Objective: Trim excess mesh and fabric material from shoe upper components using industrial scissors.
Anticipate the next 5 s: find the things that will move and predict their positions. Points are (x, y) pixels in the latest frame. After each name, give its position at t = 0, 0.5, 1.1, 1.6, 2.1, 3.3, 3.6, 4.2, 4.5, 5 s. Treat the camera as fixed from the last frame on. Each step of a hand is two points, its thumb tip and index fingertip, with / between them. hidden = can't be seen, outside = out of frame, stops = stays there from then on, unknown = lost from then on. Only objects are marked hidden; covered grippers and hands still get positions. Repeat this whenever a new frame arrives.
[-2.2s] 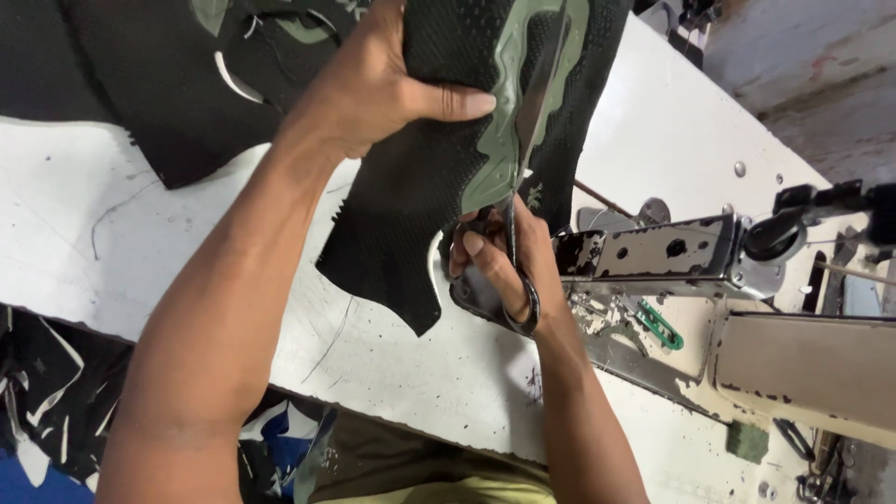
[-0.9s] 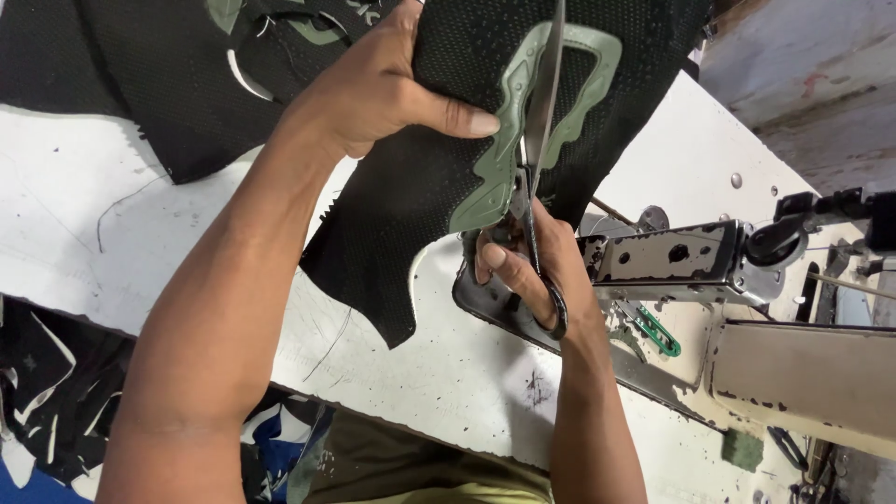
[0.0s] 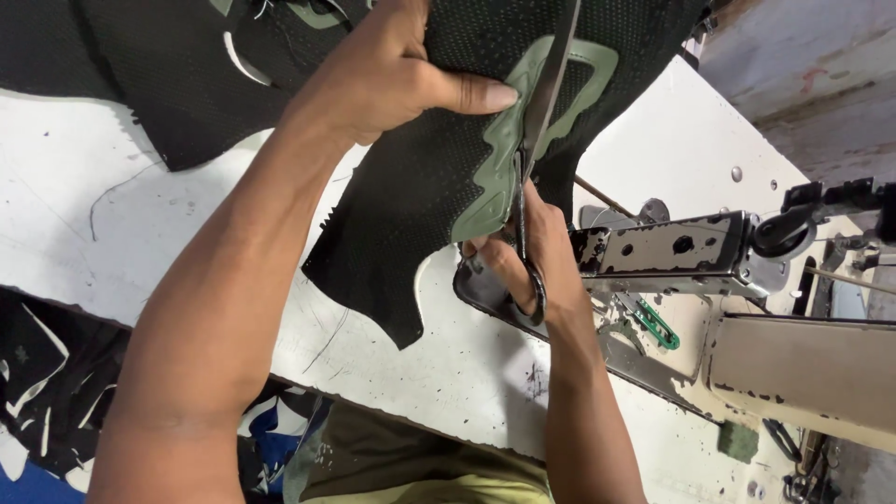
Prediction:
large metal scissors: (526, 171) (530, 169) (530, 172) (532, 165) (533, 164) (537, 37) (517, 62) (512, 138) (512, 146) (504, 149)
black mesh shoe upper with green trim: (497, 126) (509, 118) (507, 124) (506, 126) (509, 139) (510, 88) (513, 86) (578, 96) (585, 97) (587, 91)
left hand: (502, 109)/outside (505, 99)/(504, 3) (508, 89)/(508, 54) (503, 92)/(508, 20) (501, 93)/(505, 4) (486, 42)/(468, 4) (464, 4)/outside (488, 57)/outside (495, 53)/outside (496, 61)/(490, 7)
right hand: (473, 229)/(476, 193) (473, 211)/(480, 177) (478, 225)/(475, 196) (485, 228)/(480, 205) (481, 215)/(499, 155) (447, 173)/(449, 165) (446, 179)/(456, 167) (466, 165)/(457, 159) (478, 188)/(468, 148) (466, 166)/(453, 159)

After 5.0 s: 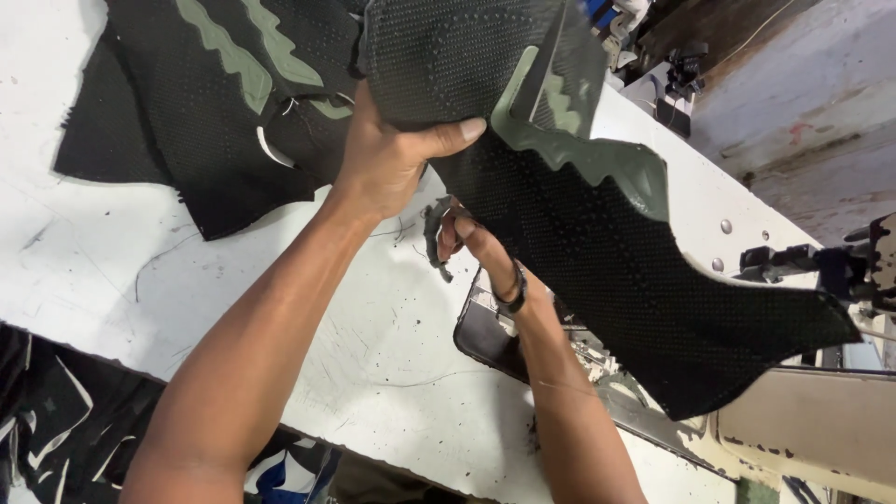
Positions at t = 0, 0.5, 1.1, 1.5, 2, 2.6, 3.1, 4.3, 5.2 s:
large metal scissors: (490, 203) (485, 195) (490, 213) (494, 206) (488, 193) (477, 181) (497, 146) (480, 134) (498, 127)
black mesh shoe upper with green trim: (553, 154) (542, 154) (558, 139) (556, 130) (542, 151) (537, 147) (561, 140) (510, 107) (483, 119)
left hand: (474, 133)/(466, 92) (437, 107)/(435, 74) (452, 114)/(448, 76) (403, 87)/(417, 53) (427, 115)/(437, 70) (398, 106)/(410, 64) (450, 131)/(459, 89) (444, 92)/(436, 62) (454, 101)/(449, 91)
right hand: (456, 219)/(446, 212) (452, 233)/(449, 240) (459, 212)/(450, 204) (466, 211)/(458, 216) (446, 230)/(448, 236) (463, 240)/(461, 245) (456, 238)/(458, 222) (458, 235)/(458, 231) (475, 226)/(471, 228)

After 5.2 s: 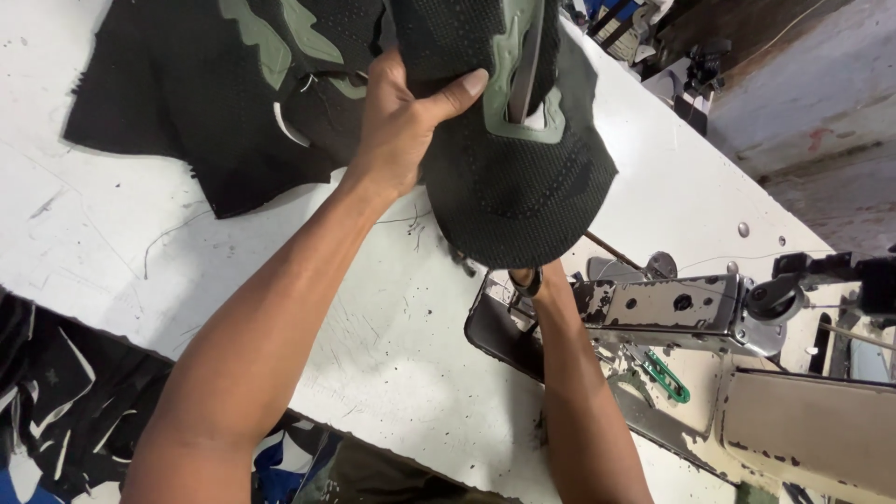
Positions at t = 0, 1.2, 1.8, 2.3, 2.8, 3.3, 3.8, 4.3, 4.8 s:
large metal scissors: (519, 115) (519, 125) (523, 133) (526, 153) (537, 155) (516, 156) (531, 158) (533, 160) (521, 157)
black mesh shoe upper with green trim: (511, 105) (517, 121) (516, 126) (503, 145) (512, 143) (500, 143) (508, 161) (511, 161) (498, 152)
left hand: (482, 85)/(477, 75) (485, 99)/(475, 89) (483, 110)/(476, 69) (487, 124)/(485, 87) (504, 131)/(501, 92) (470, 107)/(471, 64) (483, 128)/(477, 95) (487, 126)/(492, 94) (470, 114)/(468, 75)
right hand: (491, 216)/(485, 218) (488, 234)/(488, 214) (502, 268)/(502, 251) (524, 284)/(524, 267) (551, 298)/(551, 279) (562, 309)/(562, 289) (569, 322)/(569, 300) (522, 278)/(526, 255) (482, 241)/(489, 218)

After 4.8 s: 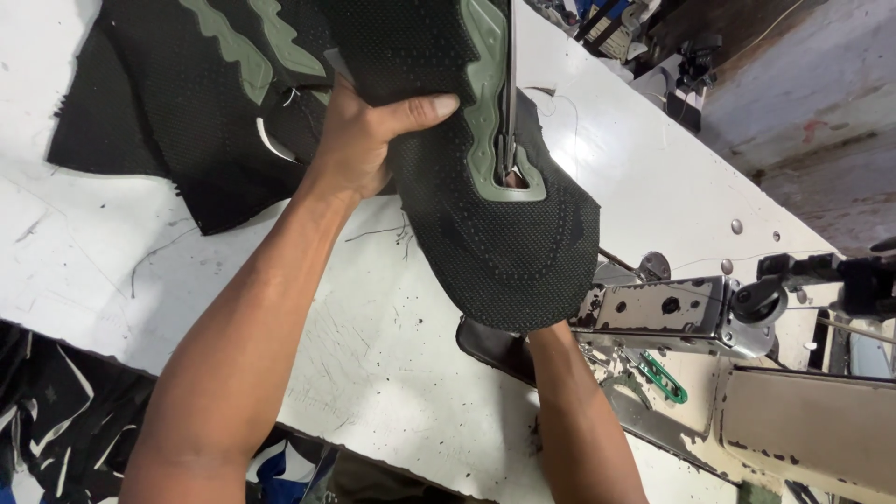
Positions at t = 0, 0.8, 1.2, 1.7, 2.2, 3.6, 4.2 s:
large metal scissors: (505, 154) (583, 362) (572, 237) (566, 275) (572, 230) (542, 224) (556, 190)
black mesh shoe upper with green trim: (476, 147) (454, 113) (480, 169) (477, 177) (479, 172) (489, 170) (485, 134)
left hand: (446, 111)/(442, 72) (430, 40)/(451, 40) (476, 107)/(476, 44) (472, 98)/(448, 30) (478, 103)/(444, 38) (490, 117)/(508, 68) (483, 77)/(483, 30)
right hand: (470, 238)/(476, 216) (572, 420)/(551, 386) (564, 289)/(541, 284) (565, 342)/(538, 319) (568, 287)/(540, 275) (514, 267)/(506, 277) (570, 211)/(518, 222)

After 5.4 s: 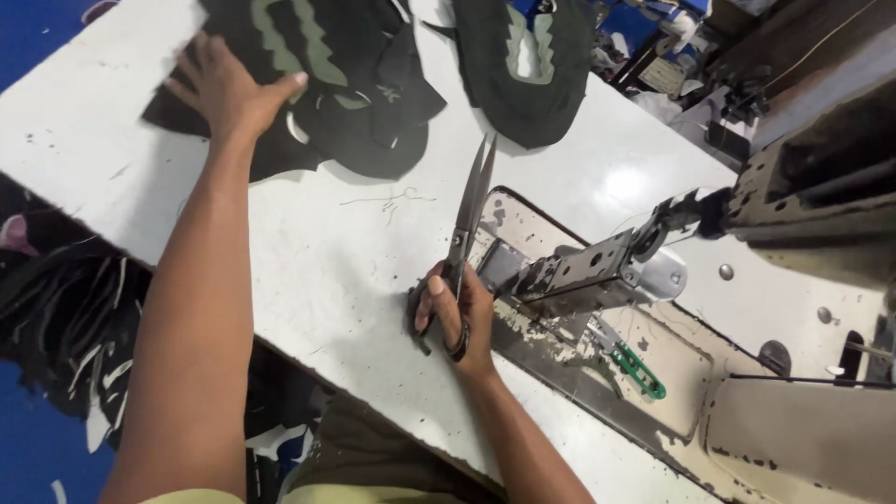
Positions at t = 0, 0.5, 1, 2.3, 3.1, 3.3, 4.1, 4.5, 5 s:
large metal scissors: (461, 241) (477, 254) (466, 229) (479, 144) (421, 152) (424, 153) (434, 156) (436, 153) (444, 137)
black mesh shoe upper with green trim: (315, 67) (328, 60) (409, 40) (402, 51) (451, 43) (451, 46) (455, 75) (458, 70) (463, 63)
left hand: (294, 79)/(201, 34) (309, 67)/(244, 31) (388, 22)/(370, 1) (343, 29)/(354, 10) (382, 59)/(389, 13) (382, 62)/(388, 13) (402, 77)/(406, 52) (406, 75)/(409, 41) (406, 74)/(412, 48)
right hand: (435, 278)/(428, 283) (457, 266)/(450, 278) (443, 259)/(435, 268) (486, 139)/(469, 157) (396, 179)/(406, 182) (399, 180)/(407, 184) (401, 171)/(418, 179) (406, 155)/(422, 177) (415, 156)/(416, 180)

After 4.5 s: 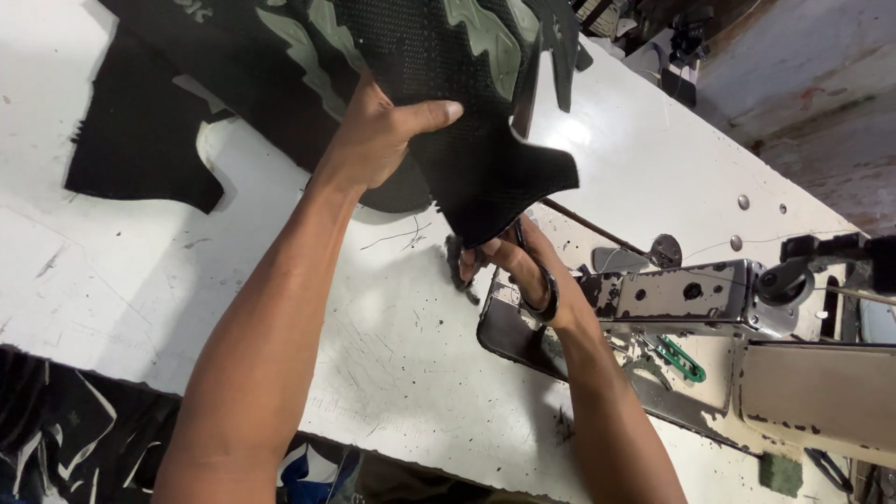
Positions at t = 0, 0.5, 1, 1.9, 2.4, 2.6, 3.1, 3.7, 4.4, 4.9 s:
large metal scissors: (512, 221) (523, 204) (520, 192) (535, 179) (534, 177) (535, 177) (525, 180) (515, 190) (511, 196) (507, 200)
black mesh shoe upper with green trim: (476, 70) (492, 64) (477, 46) (489, 56) (486, 59) (489, 55) (493, 66) (486, 91) (480, 111) (482, 115)
left hand: (456, 113)/(456, 64) (469, 121)/(474, 85) (475, 118)/(476, 85) (477, 128)/(480, 93) (475, 133)/(476, 94) (473, 129)/(476, 86) (446, 124)/(452, 72) (454, 110)/(450, 63) (449, 129)/(451, 71) (446, 140)/(444, 61)
right hand: (496, 243)/(478, 235) (510, 246)/(473, 242) (483, 223)/(487, 236) (510, 235)/(516, 243) (510, 232)/(521, 255) (512, 237)/(509, 258) (514, 254)/(494, 229) (497, 248)/(495, 242) (498, 251)/(496, 252) (495, 253)/(491, 254)

